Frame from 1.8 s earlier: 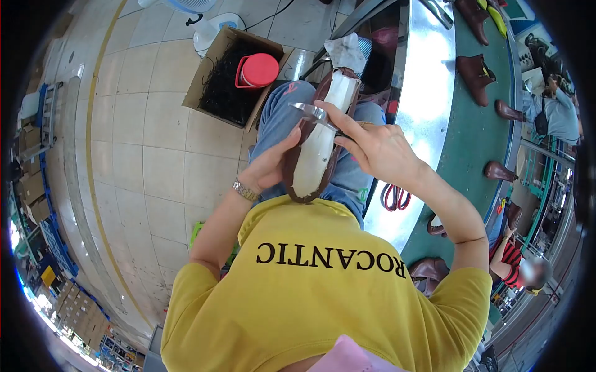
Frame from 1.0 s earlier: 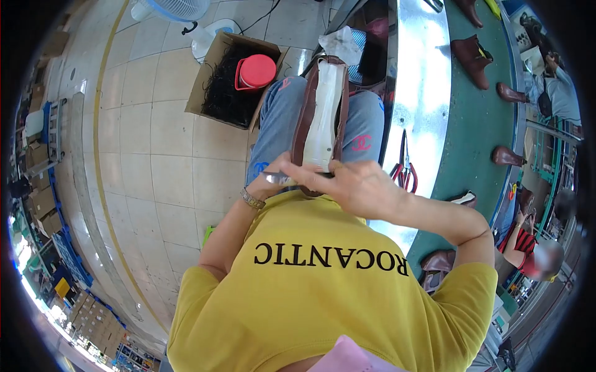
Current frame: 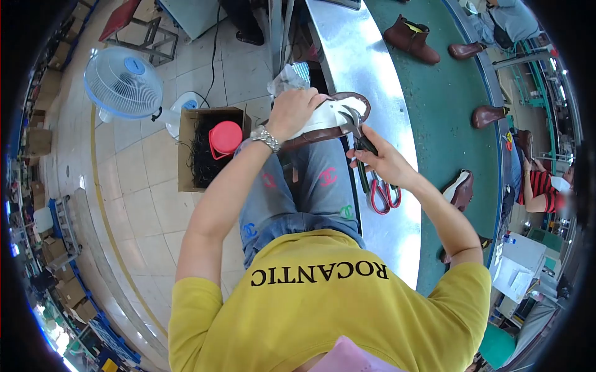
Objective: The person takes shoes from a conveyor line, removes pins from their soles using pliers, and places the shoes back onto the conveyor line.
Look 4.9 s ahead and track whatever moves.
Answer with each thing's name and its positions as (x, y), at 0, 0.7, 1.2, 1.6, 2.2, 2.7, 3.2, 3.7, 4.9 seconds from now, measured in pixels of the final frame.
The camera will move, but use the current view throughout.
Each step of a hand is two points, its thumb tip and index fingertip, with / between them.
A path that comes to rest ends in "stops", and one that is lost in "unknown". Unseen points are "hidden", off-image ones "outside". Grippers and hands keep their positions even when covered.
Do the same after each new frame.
brown leather ankle boot: (319, 121) (320, 139) (316, 134) (314, 131) (304, 131) (312, 127) (313, 130) (313, 127) (301, 127)
green-handled pliers: (359, 141) (345, 149) (345, 134) (339, 119) (356, 117) (369, 91) (337, 110) (324, 120) (301, 120)
left hand: (325, 102)/(319, 95) (323, 159)/(325, 120) (320, 158)/(320, 121) (321, 153)/(320, 119) (317, 145)/(315, 116) (320, 146)/(315, 116) (325, 147)/(319, 117) (323, 146)/(316, 120) (285, 156)/(270, 119)
right hand: (357, 153)/(358, 126) (348, 163)/(348, 135) (363, 154)/(350, 128) (350, 134)/(346, 100) (358, 132)/(357, 99) (362, 118)/(372, 90) (345, 131)/(341, 92) (337, 146)/(331, 107) (303, 142)/(291, 101)

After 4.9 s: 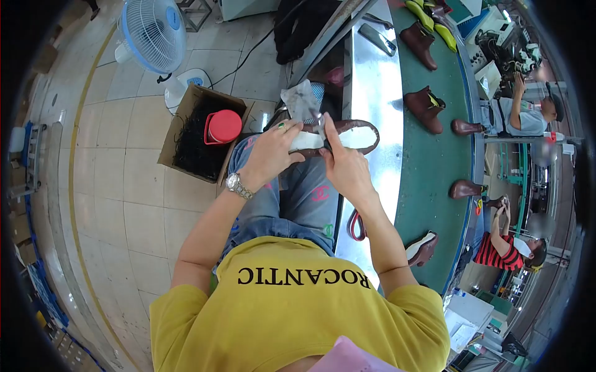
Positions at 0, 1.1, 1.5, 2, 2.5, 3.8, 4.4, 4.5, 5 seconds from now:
brown leather ankle boot: (326, 139) (301, 180) (290, 185) (291, 159) (274, 166) (430, 206) (439, 229) stops
brown leather ankle boot: (425, 109) (425, 109) (425, 109) (425, 109) (425, 109) (425, 109) (428, 124) (427, 125) (397, 176)
green-handled pliers: (324, 133) (326, 154) (287, 138) (376, 149) (373, 165) (375, 173) stops
left hand: (302, 159)/(302, 122) (302, 188)/(286, 161) (294, 185)/(285, 157) (297, 210)/(276, 139) (274, 212)/(254, 141) (273, 189)/(274, 160) (275, 187)/(277, 163) (274, 187)/(274, 163) (347, 211)/(370, 148)
right hand: (326, 152)/(332, 113) (322, 177)/(319, 139) (291, 156)/(276, 120) (370, 162)/(382, 142) (373, 177)/(378, 161) (417, 175)/(423, 174) (422, 108)/(423, 112) (433, 114)/(431, 115) (459, 152)/(448, 156)

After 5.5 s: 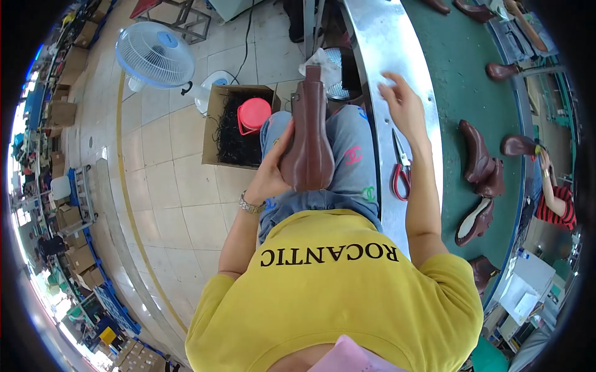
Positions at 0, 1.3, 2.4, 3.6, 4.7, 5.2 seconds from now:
brown leather ankle boot: (307, 135) (306, 149) (305, 146) (304, 145) (304, 149) (297, 149)
green-handled pliers: hidden (322, 127) (323, 115) (291, 91) (301, 93) (404, 98)
left hand: (311, 180)/(291, 120) (301, 123)/(295, 115) (283, 93)/(286, 91) (281, 99)/(284, 92) (304, 146)/(289, 127) (285, 145)/(273, 160)
right hand: (380, 88)/(385, 78) (322, 128)/(318, 115) (321, 123)/(318, 100) (311, 102)/(287, 75) (320, 111)/(299, 83) (405, 115)/(407, 94)

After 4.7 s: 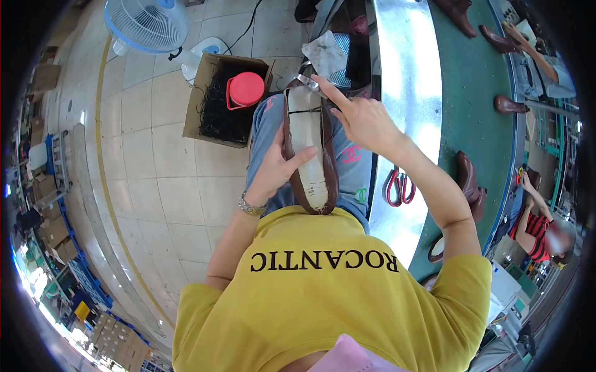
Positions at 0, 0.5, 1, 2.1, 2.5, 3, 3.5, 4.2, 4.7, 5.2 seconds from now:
brown leather ankle boot: (309, 149) (302, 149) (305, 149) (301, 162) (301, 156) stops
green-handled pliers: (319, 90) (414, 108) (417, 117) (417, 117) (415, 113) (412, 136) (308, 162) (289, 113) (296, 120) (300, 137)
red-handled scissors: (398, 181) (398, 181) (396, 180) (394, 197) (380, 204) stops
left hand: (314, 151)/(295, 121) (292, 146)/(275, 159) (290, 147)/(281, 159) (310, 119)/(310, 107) (221, 121)/(211, 110) (249, 134)/(240, 132) (291, 166)/(280, 163) (298, 137)/(300, 113) (299, 139)/(301, 114) (292, 158)/(295, 138)
right hand: (337, 114)/(321, 78) (411, 125)/(418, 105) (391, 192)/(395, 186) (399, 200)/(407, 198) (410, 124)/(423, 113) (405, 132)/(406, 117) (337, 176)/(303, 150) (306, 137)/(265, 103) (321, 131)/(287, 104) (323, 152)/(290, 126)

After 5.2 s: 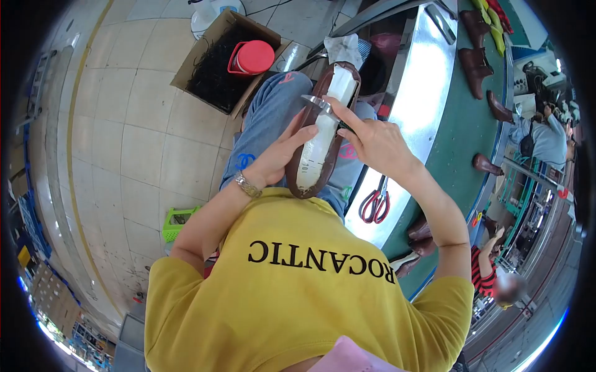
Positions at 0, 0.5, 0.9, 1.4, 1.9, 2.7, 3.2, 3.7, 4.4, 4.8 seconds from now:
brown leather ankle boot: (322, 130) (322, 131) (333, 127) (377, 111) (372, 110) (374, 105) (373, 102) (374, 100) (378, 99) (380, 96)
green-handled pliers: (332, 113) (326, 138) (339, 162) (422, 154) (418, 156) (440, 125) (429, 126) (421, 112) (397, 99) (398, 90)
left hand: (315, 131)/(313, 115) (317, 170)/(317, 150) (329, 184)/(327, 173) (405, 113)/(398, 102) (364, 128)/(391, 100) (371, 122)/(388, 101) (374, 116)/(390, 98) (374, 117)/(386, 98) (360, 104)/(371, 82) (354, 108)/(372, 67)
right hand: (347, 135)/(331, 99) (339, 155)/(320, 115) (351, 176)/(330, 143) (403, 158)/(409, 136) (401, 153)/(408, 129) (420, 134)/(435, 109) (415, 136)/(425, 115) (403, 127)/(422, 99) (387, 123)/(404, 92) (384, 116)/(406, 82)

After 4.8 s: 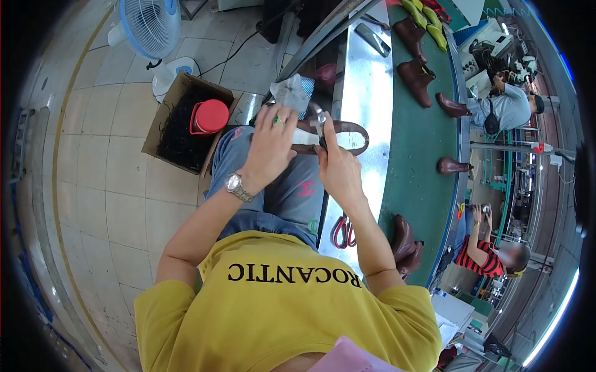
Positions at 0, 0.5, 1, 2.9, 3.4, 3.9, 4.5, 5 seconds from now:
brown leather ankle boot: (312, 137) (314, 137) (294, 169) (389, 186) (419, 212) stops
green-handled pliers: (320, 128) (304, 128) (345, 163) (362, 162) stops
left hand: (293, 152)/(298, 112) (288, 155)/(285, 100) (292, 176)/(288, 170) (367, 217)/(381, 193) unknown
right hand: (321, 152)/(332, 116) (309, 148)/(315, 116) (344, 174)/(347, 149) (380, 221)/(379, 212) unknown

